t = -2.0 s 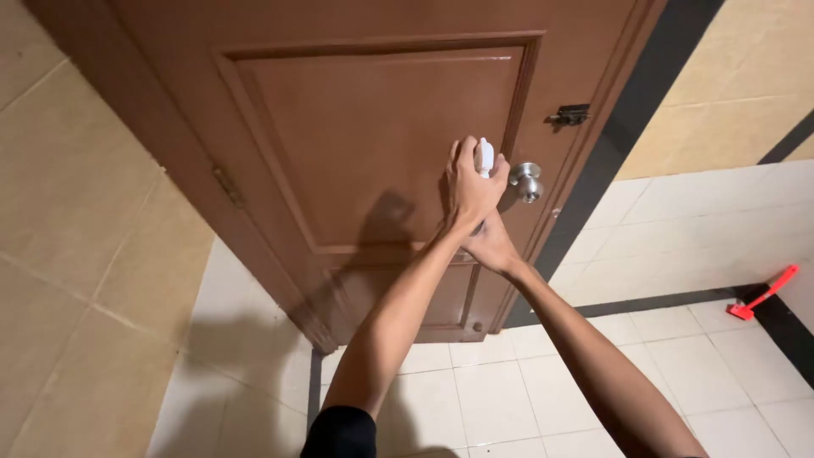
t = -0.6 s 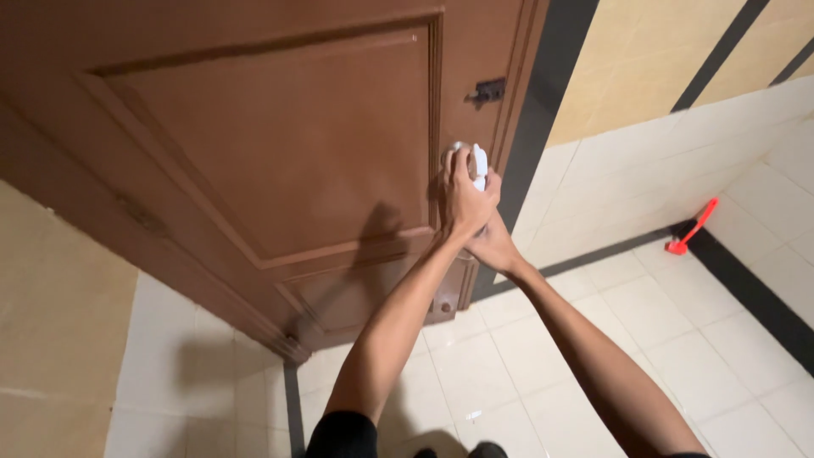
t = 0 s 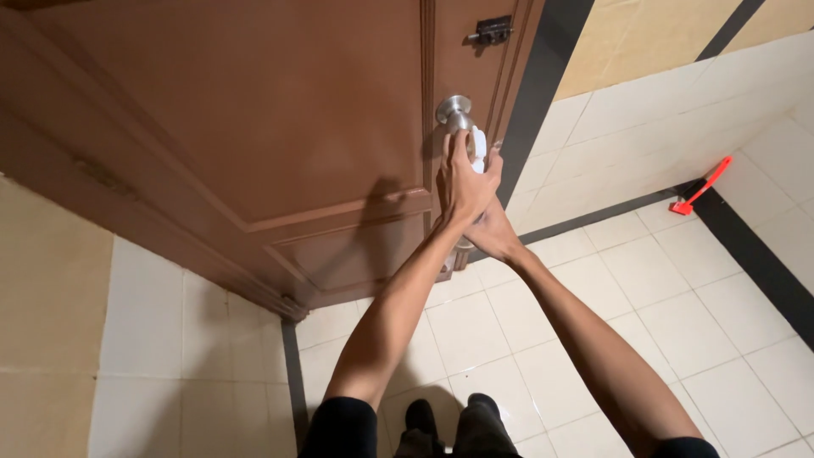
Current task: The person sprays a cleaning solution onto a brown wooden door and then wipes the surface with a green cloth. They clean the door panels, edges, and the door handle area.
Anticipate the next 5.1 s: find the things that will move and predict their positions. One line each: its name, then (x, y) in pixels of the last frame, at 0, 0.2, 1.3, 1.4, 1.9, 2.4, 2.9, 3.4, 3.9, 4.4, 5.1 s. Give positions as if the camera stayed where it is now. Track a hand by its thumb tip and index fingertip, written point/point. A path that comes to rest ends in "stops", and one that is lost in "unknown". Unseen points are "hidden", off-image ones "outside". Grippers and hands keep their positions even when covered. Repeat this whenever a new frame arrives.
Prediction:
clear spray bottle with white trigger head: (474, 184) (473, 189) (474, 205) (474, 204) (473, 208) (472, 212) (477, 207) (477, 209) (477, 185) (430, 163) (383, 158)
left hand: (495, 152)/(470, 132) (493, 156)/(467, 134) (489, 169)/(477, 168) (490, 168)/(477, 168) (488, 170)/(476, 169) (488, 171)/(476, 172) (499, 170)/(477, 163) (495, 173)/(484, 172) (500, 148)/(478, 136) (449, 118)/(431, 105) (394, 112)/(371, 94)
right hand: (450, 220)/(458, 184) (448, 224)/(461, 184) (452, 236)/(461, 203) (451, 238)/(461, 204) (453, 242)/(467, 201) (457, 247)/(469, 205) (457, 243)/(473, 197) (457, 244)/(474, 198) (454, 225)/(476, 173) (406, 202)/(429, 150) (358, 197)/(378, 150)

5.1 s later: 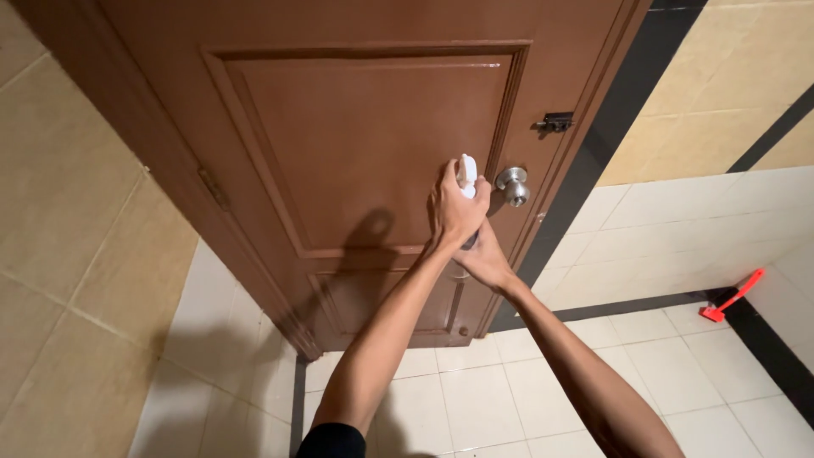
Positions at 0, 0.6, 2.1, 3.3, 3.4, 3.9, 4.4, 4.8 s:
clear spray bottle with white trigger head: (466, 214) (385, 220) (444, 227) (308, 279) (299, 285) (305, 309) (308, 322) (311, 327)
left hand: (482, 177)/(461, 163) (392, 180)/(375, 176) (456, 193)/(439, 184) (298, 237)/(277, 227) (290, 243)/(267, 234) (296, 263)/(281, 263) (302, 287)/(288, 278) (305, 292)/(277, 282)
right hand: (441, 246)/(457, 207) (370, 254)/(386, 208) (424, 256)/(441, 215) (301, 313)/(307, 263) (292, 321)/(299, 269) (298, 342)/(305, 289) (302, 356)/(302, 317) (308, 360)/(319, 310)

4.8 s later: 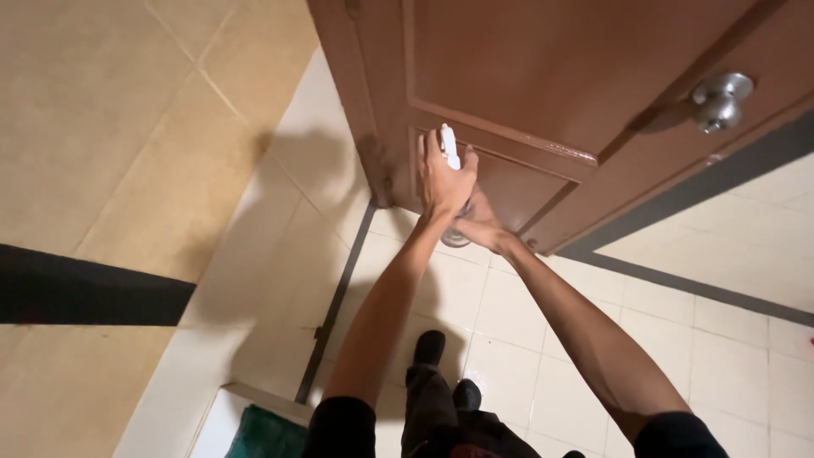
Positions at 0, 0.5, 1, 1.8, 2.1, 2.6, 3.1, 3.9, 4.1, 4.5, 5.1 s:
clear spray bottle with white trigger head: (455, 188) (518, 188) (604, 202) (606, 232) (583, 231) (493, 215) (433, 223) (451, 238) (455, 240) (458, 239) (450, 241)
left hand: (471, 150)/(444, 130) (541, 139)/(529, 140) (642, 166)/(620, 152) (639, 197)/(622, 189) (609, 196)/(594, 194) (507, 169)/(491, 164) (438, 171)/(422, 173) (461, 204)/(443, 195) (463, 202)/(444, 195) (465, 202)/(449, 196) (453, 204)/(440, 198)
right hand: (439, 218)/(458, 176) (497, 217)/(512, 177) (576, 224)/(580, 204) (581, 246)/(592, 228) (561, 248)/(576, 225) (475, 238)/(482, 213) (420, 249)/(423, 213) (438, 260)/(451, 225) (439, 262)/(454, 226) (444, 263)/(458, 227) (435, 264)/(447, 225)

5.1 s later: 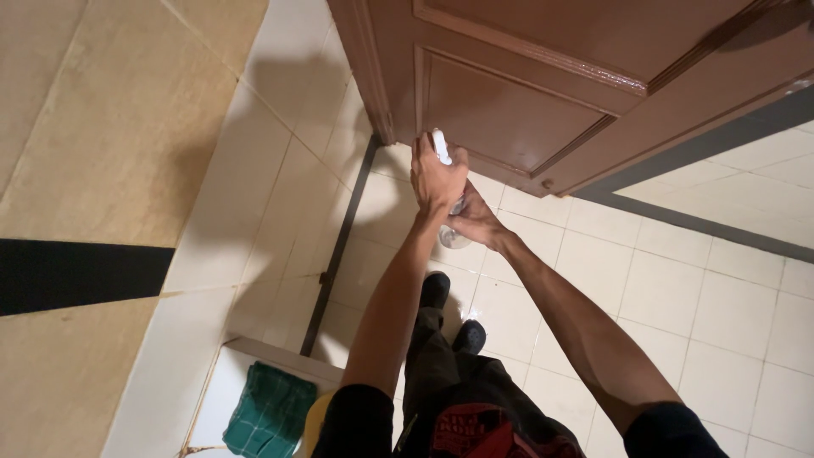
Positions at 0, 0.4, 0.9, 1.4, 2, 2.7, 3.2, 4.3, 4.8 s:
clear spray bottle with white trigger head: (450, 192) (449, 193) (466, 193) (493, 194) (571, 204) (598, 217) (564, 199) (502, 191) (493, 193)
left hand: (455, 150)/(440, 142) (457, 149)/(446, 148) (474, 152)/(455, 142) (505, 151)/(497, 151) (600, 165)/(584, 153) (628, 180)/(616, 177) (590, 158)/(578, 149) (517, 151)/(500, 151) (506, 153)/(496, 160)
right hand: (432, 217)/(447, 173) (433, 218)/(442, 180) (449, 217)/(463, 175) (472, 215)/(490, 178) (547, 220)/(565, 193) (570, 230)/(589, 207) (538, 217)/(560, 188) (479, 216)/(498, 176) (475, 218)/(488, 178)

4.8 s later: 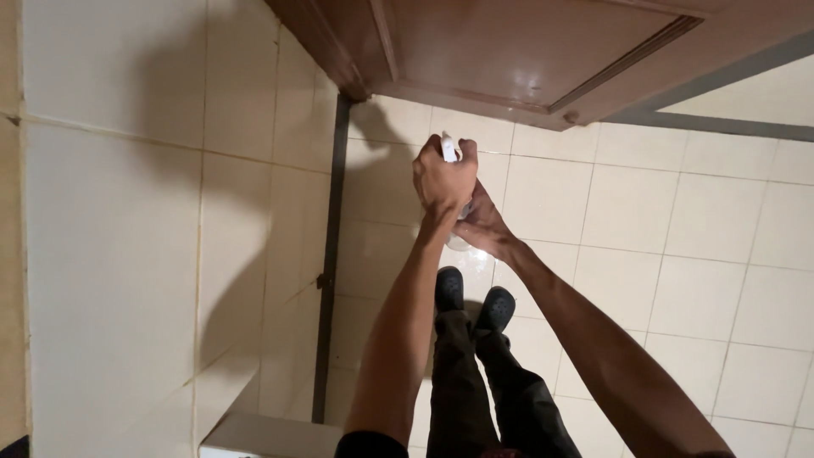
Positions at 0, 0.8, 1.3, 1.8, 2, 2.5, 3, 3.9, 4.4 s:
clear spray bottle with white trigger head: (455, 192) (479, 197) (487, 196) (496, 195) (488, 195) (393, 129) (312, 41) outside (161, 114)
left hand: (464, 145)/(455, 153) (496, 150)/(480, 150) (507, 148)/(494, 153) (519, 151)/(503, 148) (509, 148)/(495, 154) (405, 83)/(374, 52) outside outside (82, 28)/outside
right hand: (438, 224)/(449, 172) (455, 223)/(471, 191) (463, 220)/(479, 187) (470, 216)/(487, 191) (464, 216)/(482, 183) (380, 171)/(396, 100) (298, 100)/(303, 4) outside (190, 171)/(102, 105)

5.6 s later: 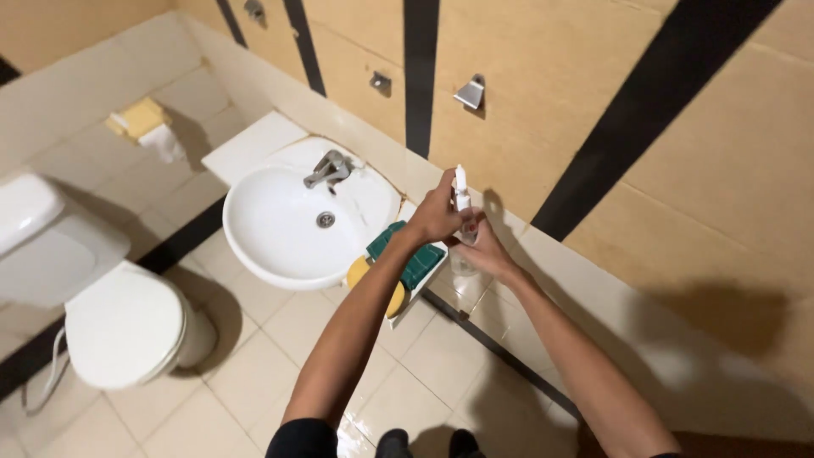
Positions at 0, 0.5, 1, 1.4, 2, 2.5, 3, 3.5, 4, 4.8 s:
clear spray bottle with white trigger head: (464, 224) (440, 199) (432, 185) (435, 184) (436, 192) stops
left hand: (477, 212)/(462, 169) (452, 197)/(434, 168) (436, 186)/(429, 163) (439, 190)/(433, 164) (443, 197)/(434, 173) (439, 198)/(430, 174) stops
right hand: (446, 244)/(462, 214) (441, 208)/(439, 191) (435, 187)/(432, 166) (440, 189)/(437, 172) (445, 200)/(441, 185) (440, 199)/(436, 182) (439, 202)/(435, 190) (438, 204)/(435, 194) stops

